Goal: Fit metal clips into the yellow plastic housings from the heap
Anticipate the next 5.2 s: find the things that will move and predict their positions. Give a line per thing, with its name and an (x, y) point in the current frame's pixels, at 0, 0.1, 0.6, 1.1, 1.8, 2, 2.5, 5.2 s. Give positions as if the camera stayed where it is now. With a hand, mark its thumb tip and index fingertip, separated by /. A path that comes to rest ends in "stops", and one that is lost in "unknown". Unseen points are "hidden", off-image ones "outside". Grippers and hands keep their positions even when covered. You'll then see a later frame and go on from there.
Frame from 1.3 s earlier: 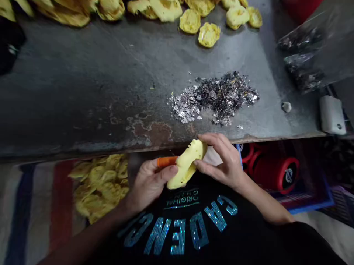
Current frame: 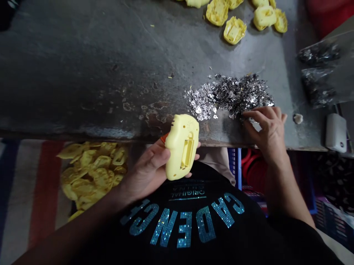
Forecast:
yellow plastic housing: (182, 146) (185, 147) (188, 148) (189, 147) (199, 160) (198, 163) (194, 168) hidden
yellow plastic housing: (235, 30) (235, 30) (235, 30) (235, 30) (235, 30) (235, 30) (235, 30) (191, 73)
small metal clip: hidden hidden hidden hidden (217, 151) (209, 153) (204, 155) hidden
left hand: (172, 148)/(188, 130) (173, 148)/(192, 131) (173, 148)/(192, 136) (172, 140)/(200, 135) (189, 153)/(211, 142) (186, 158)/(206, 147) (185, 155)/(213, 156) (114, 160)/(73, 105)
right hand: (242, 118)/(238, 115) (236, 116)/(232, 112) (236, 102)/(224, 98) (250, 129)/(244, 127) (222, 155)/(222, 156) (212, 155)/(211, 157) (210, 160)/(202, 161) (221, 82)/(217, 82)

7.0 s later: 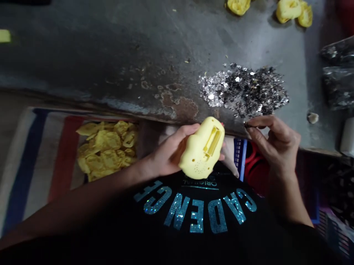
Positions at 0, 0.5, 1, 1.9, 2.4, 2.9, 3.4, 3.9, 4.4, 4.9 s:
yellow plastic housing: (202, 149) (203, 155) (204, 157) (209, 156) (215, 151) (169, 122) (177, 127) (197, 137) (199, 148) (200, 148)
small metal clip: (246, 124) (221, 133) (222, 135) hidden hidden hidden hidden hidden hidden hidden
small metal clip: hidden hidden hidden hidden hidden hidden hidden (221, 134) (211, 138) (208, 139)
left hand: (203, 123)/(222, 131) (206, 126)/(223, 139) (206, 129)/(223, 139) (209, 143)/(221, 126) (203, 162)/(220, 140) (180, 155)/(181, 105) (159, 119)/(190, 109) (192, 120)/(213, 131) (196, 128)/(214, 143) (193, 124)/(218, 139)
right hand: (247, 128)/(247, 126) (225, 138)/(219, 137) (227, 141)/(221, 139) (219, 146)/(223, 134) (224, 144)/(228, 136) (225, 119)/(226, 117) (237, 112)/(235, 112) (224, 136)/(222, 136) (217, 142)/(208, 143) (217, 144)/(203, 141)

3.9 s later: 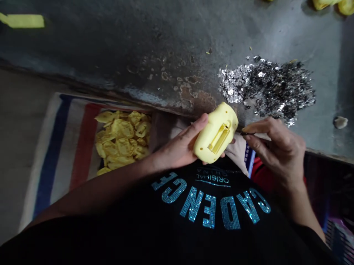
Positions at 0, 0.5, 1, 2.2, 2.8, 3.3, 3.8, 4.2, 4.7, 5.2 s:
yellow plastic housing: (216, 133) (218, 145) (218, 144) (212, 125) (206, 118) (218, 140) (220, 145) (221, 143) (218, 141) (217, 145)
small metal clip: (240, 132) (230, 136) (227, 136) hidden hidden hidden hidden hidden hidden hidden
left hand: (215, 115)/(231, 128) (219, 124)/(232, 141) (216, 120)/(235, 137) (207, 134)/(209, 112) (199, 112)/(215, 104) (210, 126)/(232, 121) (211, 132)/(232, 132) (212, 130)/(234, 123) (209, 127)/(231, 122) (217, 151)/(221, 118)
right hand: (242, 134)/(242, 134) (235, 140)/(228, 140) (235, 142)/(223, 138) (243, 117)/(242, 112) (246, 104)/(247, 109) (232, 125)/(232, 131) (231, 131)/(230, 132) (232, 130)/(233, 133) (236, 133)/(228, 129) (220, 143)/(217, 115)

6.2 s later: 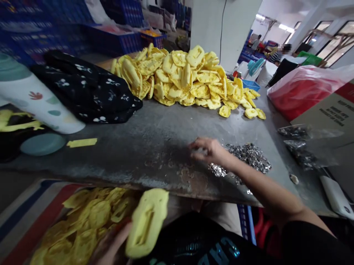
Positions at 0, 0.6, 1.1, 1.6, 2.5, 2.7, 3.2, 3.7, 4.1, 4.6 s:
yellow plastic housing: (225, 111) (225, 111) (208, 184) (197, 211) (210, 218) (214, 224) (216, 230) (218, 231) stops
small metal clip: hidden hidden hidden hidden (243, 193) (234, 203) (230, 208) stops
right hand: (192, 152)/(190, 148) (223, 107)/(225, 109) (233, 186)/(229, 186) (241, 216)/(239, 214) (245, 196)/(244, 196) (237, 206)/(236, 207) (234, 213)/(232, 214) (235, 217)/(230, 217) (237, 214)/(233, 212) (237, 215)/(231, 212)

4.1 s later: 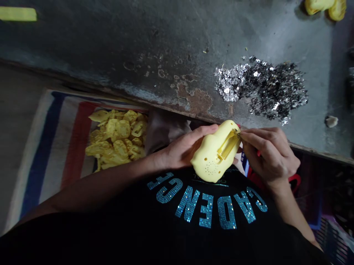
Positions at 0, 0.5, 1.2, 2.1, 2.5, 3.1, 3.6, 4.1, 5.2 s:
yellow plastic housing: (216, 152) (216, 154) (216, 150) (218, 149) (223, 153) (219, 143) (233, 147) (232, 159) hidden
left hand: (222, 123)/(237, 139) (221, 126)/(239, 140) (222, 125)/(236, 124) (218, 141)/(230, 127) (227, 159)/(231, 141) (225, 138)/(228, 130) (235, 175)/(238, 128) (226, 188)/(246, 148) unknown
right hand: (241, 140)/(238, 133) (241, 140)/(235, 132) (243, 138)/(237, 128) (230, 145)/(237, 133) (233, 146)/(240, 138) (230, 137)/(235, 129) (243, 144)/(250, 128) (238, 156)/(251, 137) (235, 130)/(230, 125)

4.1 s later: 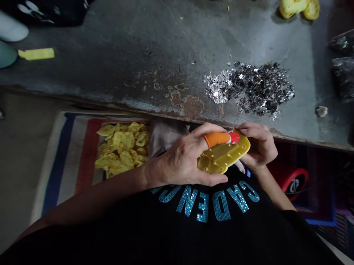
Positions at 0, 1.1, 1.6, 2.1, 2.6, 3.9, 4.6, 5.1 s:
yellow plastic housing: (224, 155) hidden (200, 116) (211, 133) (216, 140) (217, 143) (222, 145) (221, 146)
small metal clip: hidden hidden hidden (225, 129) (227, 133) (226, 136) (228, 138) (230, 139)
right hand: (230, 152)/(239, 133) (224, 128)/(221, 124) (234, 107)/(234, 107) (225, 132)/(226, 130) (230, 135)/(227, 137) (237, 140)/(233, 136) (228, 141)/(235, 144) (231, 141)/(234, 142)

